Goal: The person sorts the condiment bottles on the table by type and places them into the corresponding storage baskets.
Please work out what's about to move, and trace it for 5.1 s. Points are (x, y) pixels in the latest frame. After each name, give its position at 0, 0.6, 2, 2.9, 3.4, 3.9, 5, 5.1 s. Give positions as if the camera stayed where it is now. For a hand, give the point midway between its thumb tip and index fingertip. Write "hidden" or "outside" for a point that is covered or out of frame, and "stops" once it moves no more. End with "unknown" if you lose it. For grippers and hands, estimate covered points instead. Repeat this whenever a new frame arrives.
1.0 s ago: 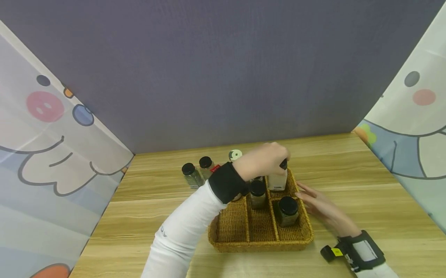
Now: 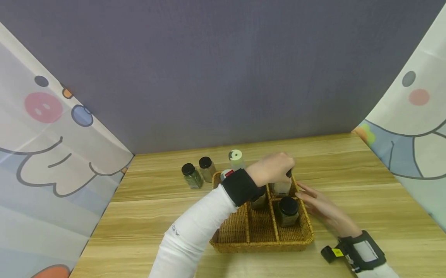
left hand: (291, 180) (290, 185) (291, 195) (290, 191) (287, 188) (276, 181) (230, 164) (226, 163)

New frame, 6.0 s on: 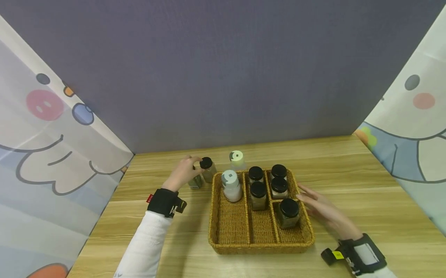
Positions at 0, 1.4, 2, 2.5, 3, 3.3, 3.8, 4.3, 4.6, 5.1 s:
black-lidded jar of green herbs: (195, 180) (192, 177) (192, 177) (192, 178) (193, 176) (192, 173) (195, 172) (199, 170) (203, 170) (212, 171)
left hand: (201, 167) (192, 170) (192, 171) (192, 170) (193, 167) (193, 165) (197, 162) (203, 159) (207, 157) (217, 156)

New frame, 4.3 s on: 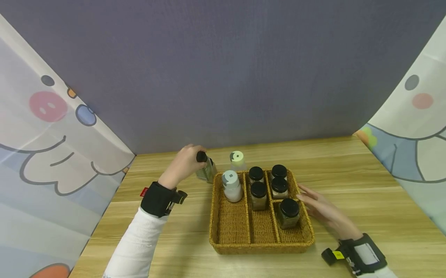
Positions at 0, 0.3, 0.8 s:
black-lidded jar of green herbs: (203, 166) (207, 165) (217, 163)
left hand: (205, 159) (208, 157) (218, 156)

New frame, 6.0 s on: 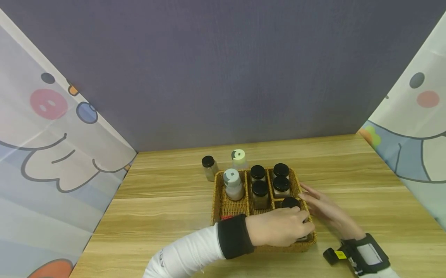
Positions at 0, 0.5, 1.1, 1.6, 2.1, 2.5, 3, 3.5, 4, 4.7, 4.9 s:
black-lidded jar of green herbs: (301, 236) hidden hidden (298, 234) (294, 230) stops
left hand: (309, 236) (306, 238) (307, 238) (306, 241) (289, 221) (268, 202) (240, 174) (225, 166) (219, 161) (214, 159) (213, 161)

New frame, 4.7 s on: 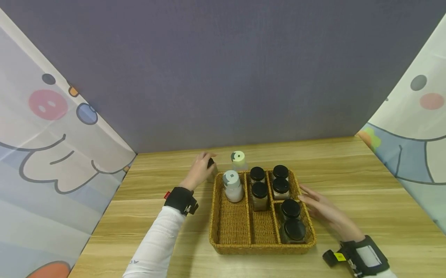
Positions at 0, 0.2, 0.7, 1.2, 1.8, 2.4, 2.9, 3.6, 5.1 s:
slim black-capped bottle of brown spice: (211, 169) (211, 169) (211, 170) (210, 170) (207, 171) (207, 165) (207, 163) (215, 164) (253, 194)
left hand: (214, 161) (213, 162) (212, 164) (210, 165) (206, 164) (206, 157) (208, 154) (217, 155) (258, 188)

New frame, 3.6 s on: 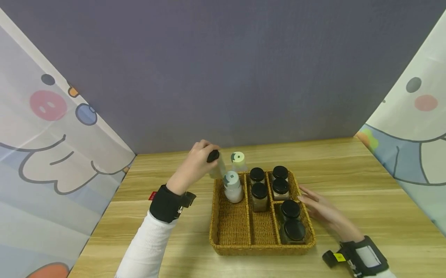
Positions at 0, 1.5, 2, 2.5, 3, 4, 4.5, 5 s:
slim black-capped bottle of brown spice: (216, 164) (254, 195) (259, 205) (263, 213) (264, 216) (265, 219) stops
left hand: (217, 156) (259, 189) (267, 202) (270, 212) (272, 216) (273, 223) (272, 226) (271, 227)

